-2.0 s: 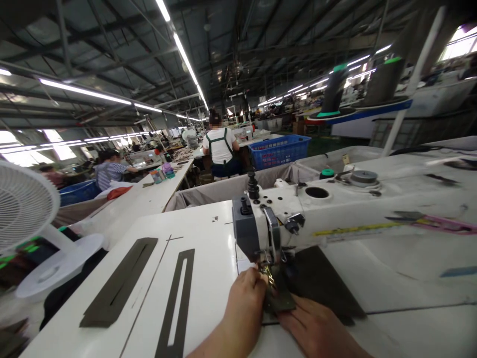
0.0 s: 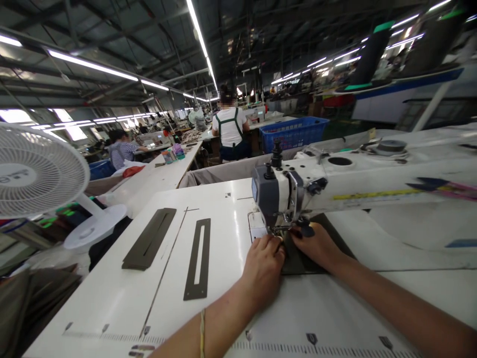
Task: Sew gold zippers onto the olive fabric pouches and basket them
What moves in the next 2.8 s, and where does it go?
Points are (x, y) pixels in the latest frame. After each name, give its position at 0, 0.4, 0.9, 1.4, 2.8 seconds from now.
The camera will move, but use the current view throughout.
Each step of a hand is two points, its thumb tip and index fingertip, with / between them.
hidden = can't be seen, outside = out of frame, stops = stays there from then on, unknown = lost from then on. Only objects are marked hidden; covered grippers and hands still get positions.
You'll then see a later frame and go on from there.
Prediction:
olive fabric pouch with gold zipper: (306, 251) (303, 250) (312, 246) (315, 243) (304, 233)
left hand: (282, 260)/(287, 255) (279, 262)/(287, 256) (281, 273)/(290, 266) (279, 261)/(287, 262) (274, 245)/(278, 246)
right hand: (285, 229)/(293, 233) (284, 226)/(290, 230) (299, 281)/(284, 277) (302, 269)/(288, 273) (293, 241)/(280, 240)

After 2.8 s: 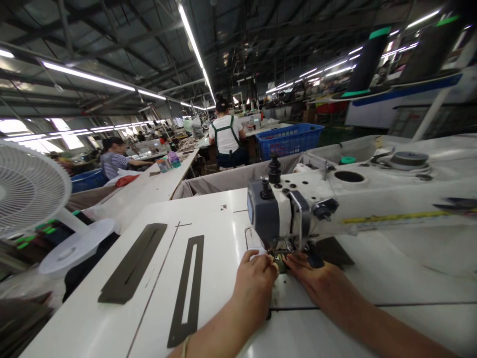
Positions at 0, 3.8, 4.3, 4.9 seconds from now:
olive fabric pouch with gold zipper: (309, 257) (345, 315) (338, 309) (342, 305)
right hand: (298, 267)/(283, 265) (332, 260)/(331, 266) (288, 284)/(283, 273) (294, 278)/(281, 261)

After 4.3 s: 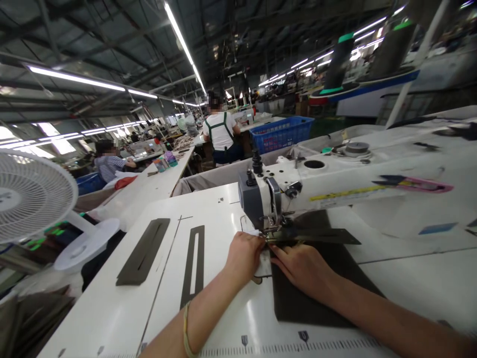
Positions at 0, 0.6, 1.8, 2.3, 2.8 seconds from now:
olive fabric pouch with gold zipper: (313, 271) (316, 266) (309, 256) (309, 253) (313, 261)
right hand: (276, 257)/(272, 249) (280, 251)/(270, 239) (281, 242)/(267, 238) (283, 239)/(271, 243) (279, 240)/(272, 237)

